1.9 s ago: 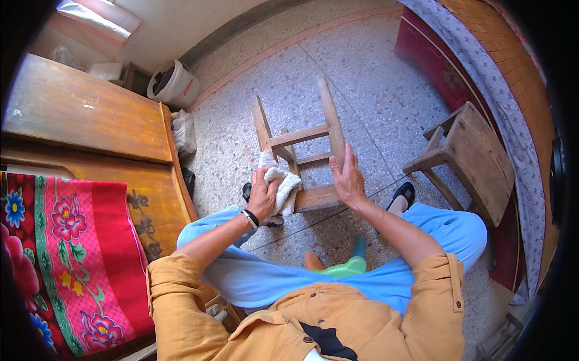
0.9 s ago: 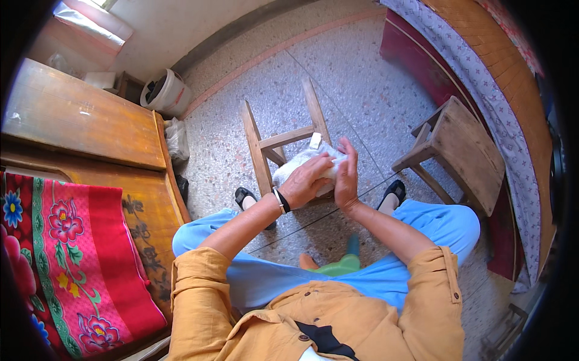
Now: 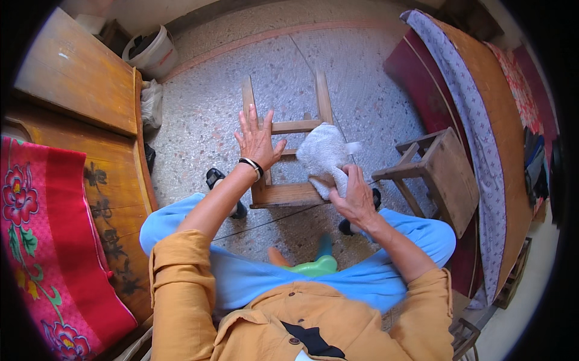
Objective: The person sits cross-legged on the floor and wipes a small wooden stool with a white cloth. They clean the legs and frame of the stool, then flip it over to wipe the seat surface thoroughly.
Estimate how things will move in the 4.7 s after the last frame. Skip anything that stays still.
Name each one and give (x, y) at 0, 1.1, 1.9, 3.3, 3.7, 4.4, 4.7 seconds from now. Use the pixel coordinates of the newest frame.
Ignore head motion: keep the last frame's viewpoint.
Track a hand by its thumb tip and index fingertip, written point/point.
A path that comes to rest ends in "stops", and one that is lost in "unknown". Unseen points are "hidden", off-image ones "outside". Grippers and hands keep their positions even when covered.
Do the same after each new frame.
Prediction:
small wooden stool: (289, 152) (291, 154) (274, 152) (312, 153) (293, 161) (291, 152) (294, 152)
white cloth: (326, 158) (344, 173) (319, 163) (299, 153) (307, 150) (342, 167) (346, 108)
left hand: (279, 143)/(268, 112) (269, 138)/(271, 125) (248, 137)/(251, 124) (268, 138)/(273, 133) (267, 158)/(256, 148) (251, 164)/(237, 138) (252, 166)/(236, 139)
right hand: (331, 189)/(340, 172) (341, 188)/(345, 176) (318, 187)/(322, 164) (286, 167)/(302, 154) (311, 169)/(321, 155) (337, 184)/(342, 168) (340, 121)/(344, 105)

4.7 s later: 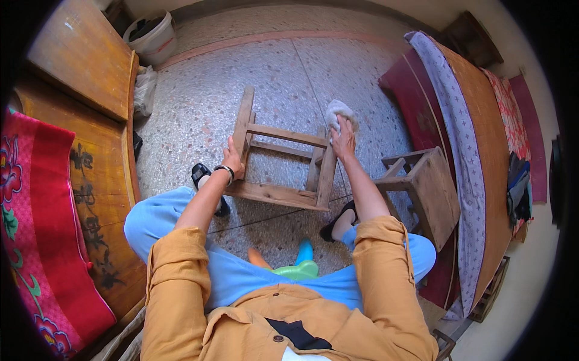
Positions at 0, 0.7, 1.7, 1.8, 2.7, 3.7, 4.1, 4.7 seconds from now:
white cloth: (340, 117) (333, 126) (284, 131) (310, 135) (304, 189) (260, 193) (230, 164) (237, 108)
left hand: (240, 165)/(228, 136) (238, 167)/(225, 137) (241, 166)/(229, 137) (241, 167)/(228, 138) (245, 157)/(230, 133) (265, 209)/(263, 190) (227, 164)/(218, 152) (233, 108)/(228, 104)
right hand: (332, 130)/(339, 115) (329, 143)/(333, 126) (289, 143)/(276, 134) (317, 149)/(303, 139) (309, 212)/(297, 201) (318, 175)/(331, 160) (312, 173)/(328, 157) (310, 178)/(328, 160)

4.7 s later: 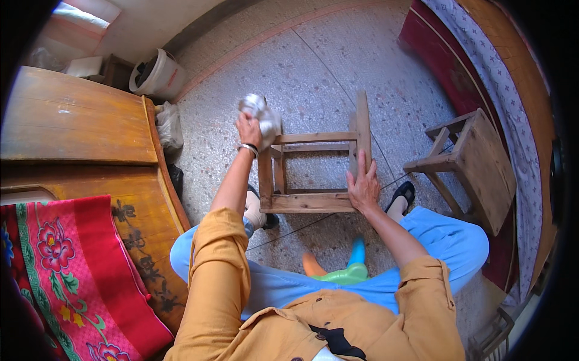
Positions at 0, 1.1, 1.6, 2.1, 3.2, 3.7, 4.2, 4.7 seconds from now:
white cloth: (260, 117) (261, 132) (263, 144) (356, 138) (329, 199) (266, 199) (359, 194) (345, 179)
left hand: (255, 119)/(250, 116) (259, 140)/(256, 135) (262, 154)/(256, 148) (356, 143)/(356, 133) (323, 214)/(325, 206) (262, 204)/(266, 198) (355, 200)/(361, 194) (346, 181)/(354, 174)
right hand: (350, 174)/(364, 151) (350, 173)/(365, 150) (351, 172)/(365, 149) (350, 172)/(362, 155) (360, 162)/(374, 144) (371, 159)/(364, 154) (366, 160)/(359, 164) (343, 191)/(353, 169)

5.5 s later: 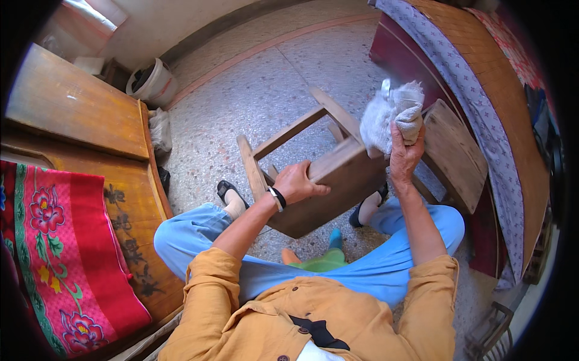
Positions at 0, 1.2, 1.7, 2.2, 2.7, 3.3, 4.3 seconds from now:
white cloth: (392, 116) (272, 126) (272, 135) (297, 203) (313, 102) (343, 117) (335, 108)
left hand: (327, 190)/(310, 174) (271, 150)/(282, 147) (271, 148)/(288, 148) (273, 148)/(292, 155) (269, 146)/(289, 153) (272, 148)/(288, 153) (269, 145)/(283, 150)
right hand: (393, 125)/(410, 111) (272, 145)/(270, 131) (277, 153)/(273, 137) (302, 224)/(298, 207) (310, 116)/(311, 102) (340, 126)/(343, 112) (318, 122)/(320, 108)

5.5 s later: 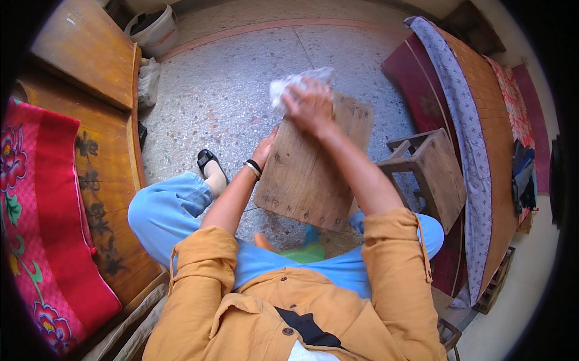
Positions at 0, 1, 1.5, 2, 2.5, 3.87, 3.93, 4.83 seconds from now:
small wooden stool: (312, 160) (311, 156) (315, 157) (313, 154) (315, 153) (320, 170) (320, 170) (314, 153)
white cloth: (299, 90) (330, 139) (356, 116) (302, 177) (294, 188) (355, 151) (357, 151) (320, 174)
left hand: (277, 130)/(283, 134) (271, 114)/(270, 111) (304, 133)/(285, 102) (291, 123)/(280, 108) (279, 118)/(285, 113) (309, 142)/(324, 126) (310, 148)/(327, 130) (292, 121)/(279, 106)
right hand: (284, 97)/(288, 87) (322, 157)/(323, 141) (352, 121)/(356, 111) (297, 198)/(296, 184) (288, 214)/(287, 198) (399, 158)/(397, 141) (408, 157)/(407, 144) (292, 188)/(299, 161)

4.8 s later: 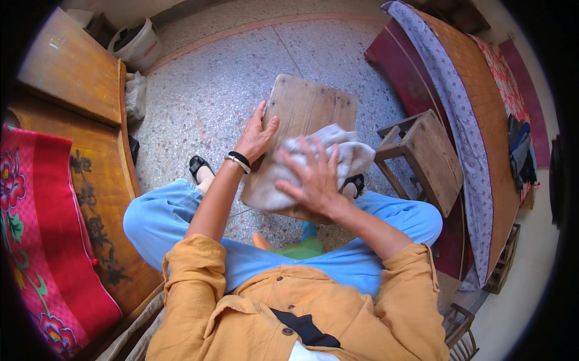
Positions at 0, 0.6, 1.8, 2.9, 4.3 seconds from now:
white cloth: (308, 168) (297, 97) (281, 182) (325, 138) (320, 151)
left hand: (276, 118)/(263, 104) (270, 119)/(274, 111) (259, 119)/(272, 117) (287, 123)/(270, 108) (280, 122)/(258, 117)
right hand: (281, 184)/(285, 156) (301, 94)/(313, 81) (277, 187)/(271, 168) (338, 133)/(363, 115) (336, 143)/(343, 137)

